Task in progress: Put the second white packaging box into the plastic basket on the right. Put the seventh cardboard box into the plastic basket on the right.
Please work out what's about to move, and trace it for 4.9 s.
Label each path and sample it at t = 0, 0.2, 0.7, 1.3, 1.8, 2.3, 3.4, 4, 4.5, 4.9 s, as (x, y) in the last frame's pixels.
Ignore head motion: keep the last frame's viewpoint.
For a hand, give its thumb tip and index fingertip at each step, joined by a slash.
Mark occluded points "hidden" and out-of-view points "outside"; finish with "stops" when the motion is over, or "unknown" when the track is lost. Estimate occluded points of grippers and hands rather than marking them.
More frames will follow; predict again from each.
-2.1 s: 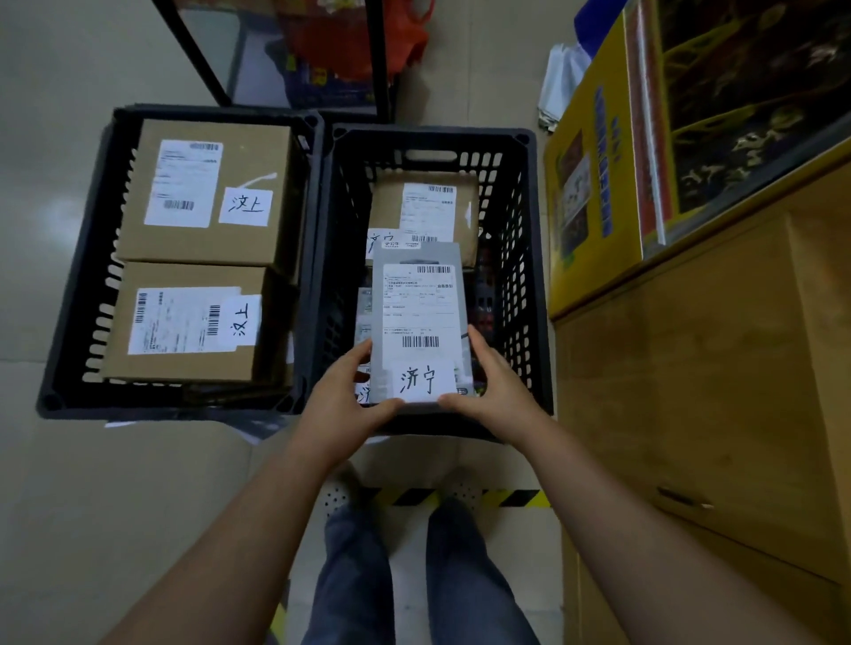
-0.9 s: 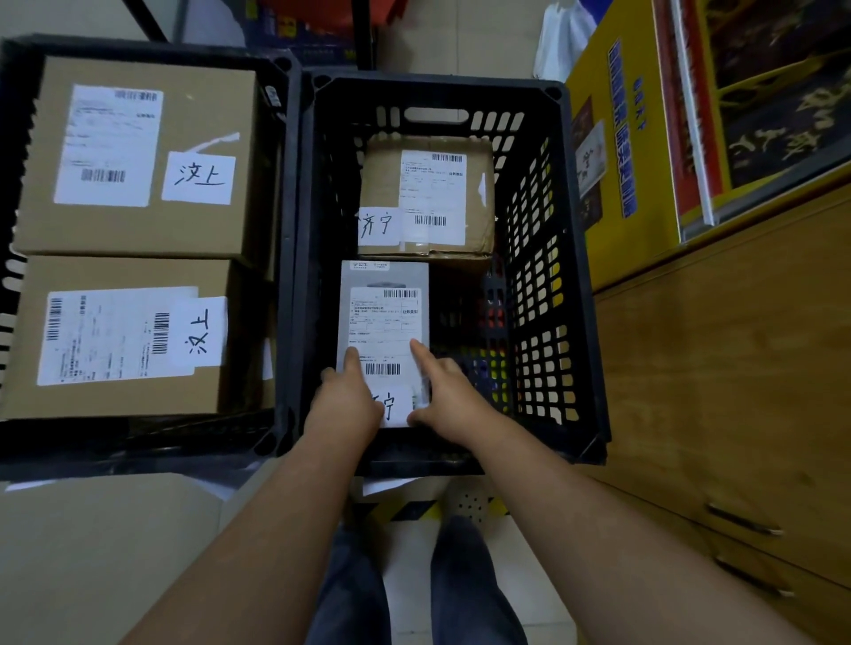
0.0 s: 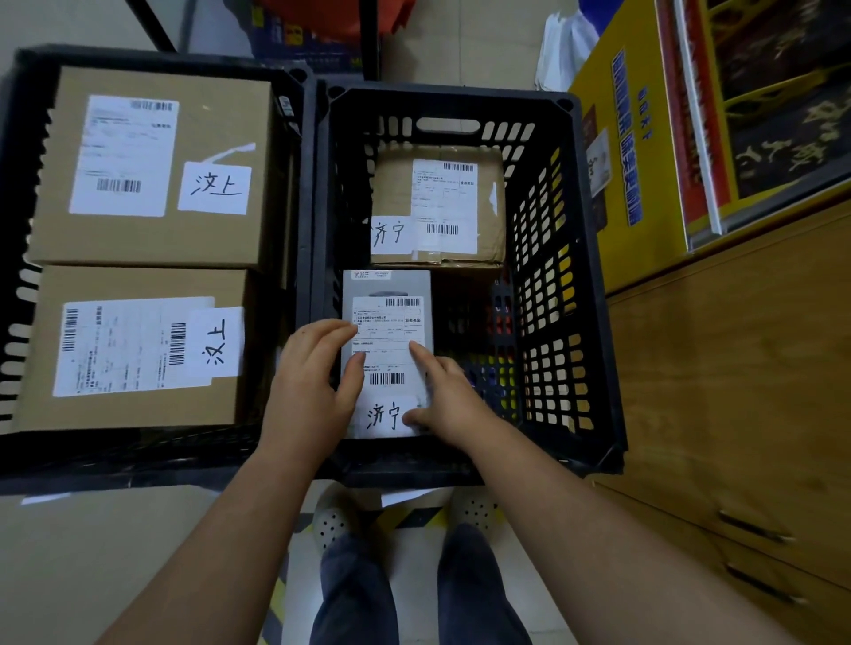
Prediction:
gray-white packaging box with shipping label: (388, 352) (387, 352) (386, 353) (393, 415) (393, 415) hidden hidden hidden hidden hidden
left hand: (355, 359)/(348, 330) (348, 358)/(341, 330) (349, 359)/(341, 326) (349, 336)/(324, 244) unknown
right hand: (407, 413)/(417, 338) (400, 408)/(416, 338) (400, 407)/(417, 337) (447, 354)/(471, 251) unknown

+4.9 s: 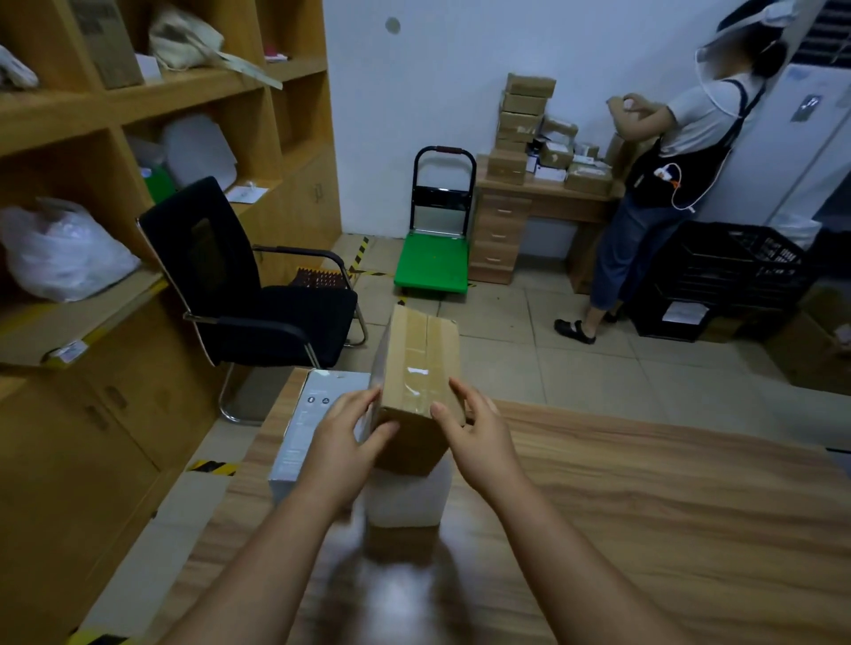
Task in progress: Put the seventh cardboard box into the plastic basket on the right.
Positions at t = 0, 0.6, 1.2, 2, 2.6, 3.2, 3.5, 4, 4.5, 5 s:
small brown cardboard box with shipping label: (416, 386) (394, 396) (376, 396) (386, 402) (433, 309) (471, 320) (97, 435) hidden hidden hidden
left hand: (391, 420)/(381, 379) (384, 441)/(359, 387) (375, 447)/(345, 394) (362, 449)/(345, 388) (395, 400)/(370, 322) (426, 428)/(384, 335) (123, 576)/outside unknown
right hand: (435, 404)/(448, 376) (431, 411)/(434, 399) (414, 422)/(414, 399) (407, 463)/(442, 399) (448, 401)/(499, 312) (482, 416)/(525, 310) (211, 522)/(218, 378) unknown

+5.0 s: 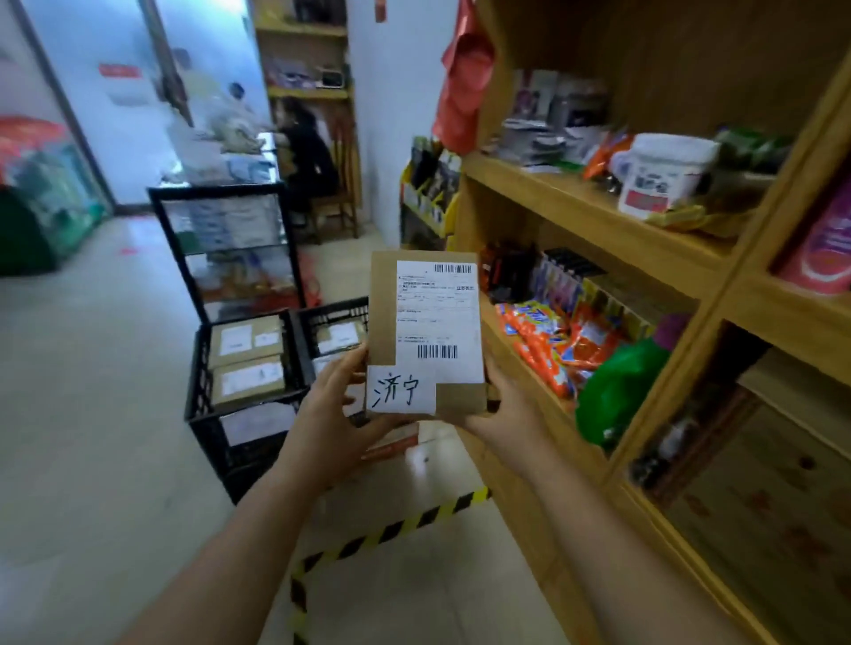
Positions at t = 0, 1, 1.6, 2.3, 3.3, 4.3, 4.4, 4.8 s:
small brown cardboard box with shipping label: (425, 334) (254, 305) (354, 269) (327, 279) (344, 274) (365, 325) (366, 331) (367, 345)
left hand: (402, 415)/(371, 341) (237, 356)/(216, 309) (344, 301)/(324, 272) (318, 307)/(302, 285) (336, 297)/(322, 279) (359, 340)/(347, 331) (361, 346)/(349, 339) (363, 363)/(350, 353)
right hand: (441, 409)/(468, 340) (274, 350)/(299, 301) (370, 300)/(380, 271) (342, 302)/(351, 278) (354, 294)/(365, 273) (373, 334)/(379, 322) (374, 339)/(379, 327) (377, 356)/(381, 338)

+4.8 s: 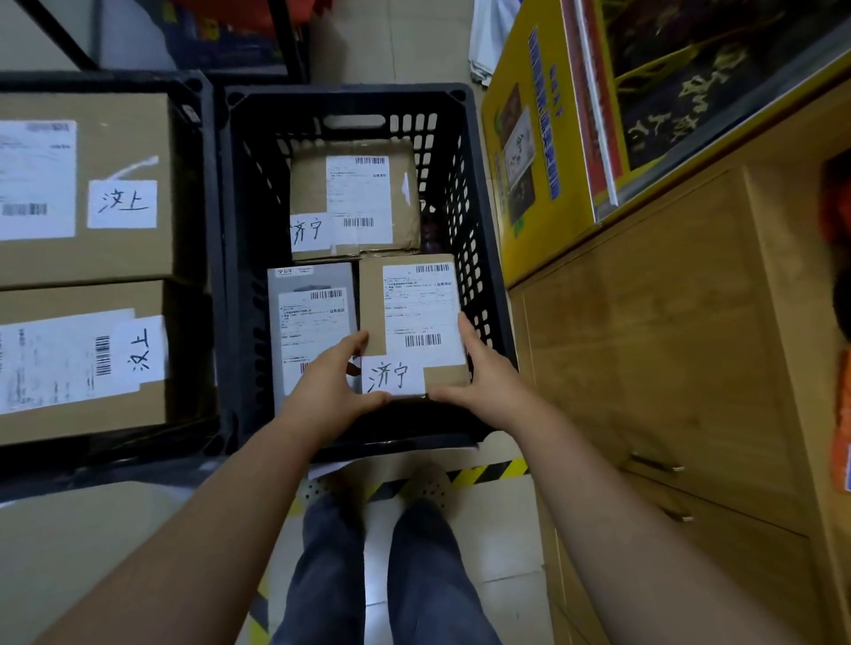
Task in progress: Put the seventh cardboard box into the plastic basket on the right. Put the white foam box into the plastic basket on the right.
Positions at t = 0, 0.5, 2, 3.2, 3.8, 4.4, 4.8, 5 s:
left hand: (389, 395)/(363, 328) (386, 384)/(363, 339) (353, 354)/(341, 331) (349, 349)/(339, 328) (348, 348)/(337, 327) (344, 352)/(329, 315) (203, 360)/(140, 174) unknown
right hand: (433, 390)/(455, 307) (427, 388)/(446, 311) (414, 381)/(441, 316) (416, 371)/(425, 314) (416, 368)/(421, 311) (397, 349)/(411, 297) (359, 301)/(391, 135) unknown

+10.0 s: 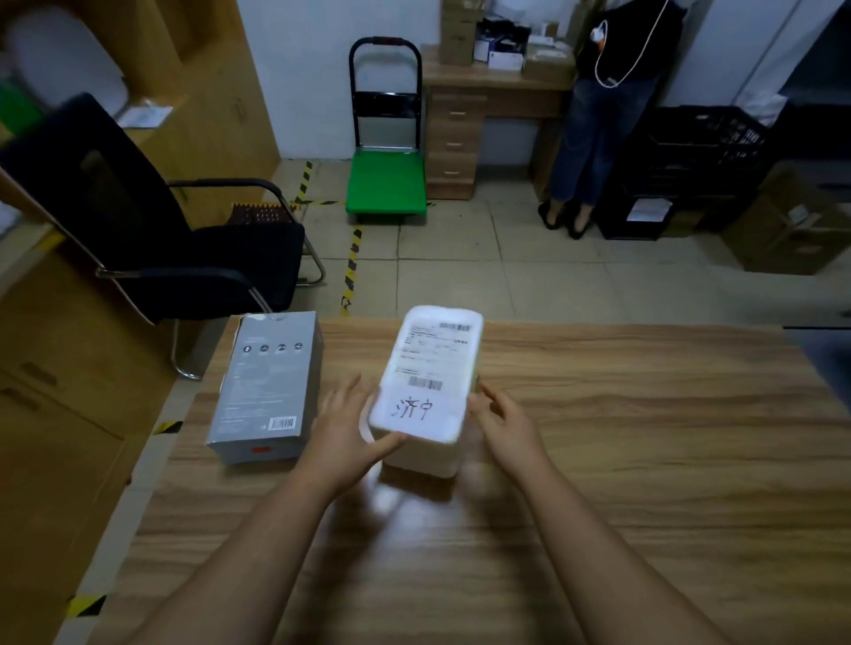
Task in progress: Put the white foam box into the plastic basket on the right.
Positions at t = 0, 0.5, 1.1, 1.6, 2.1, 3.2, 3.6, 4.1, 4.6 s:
white foam box: (428, 379) (431, 370) (433, 334) (411, 211) (356, 333) (45, 475) hidden hidden hidden
left hand: (405, 433)/(378, 373) (412, 432)/(390, 384) (416, 419)/(398, 357) (347, 420)/(292, 291) outside/(41, 618) unknown
right hand: (466, 398)/(477, 382) (449, 407)/(470, 358) (460, 428)/(469, 352) (428, 422)/(493, 262) outside/(430, 547) outside unknown

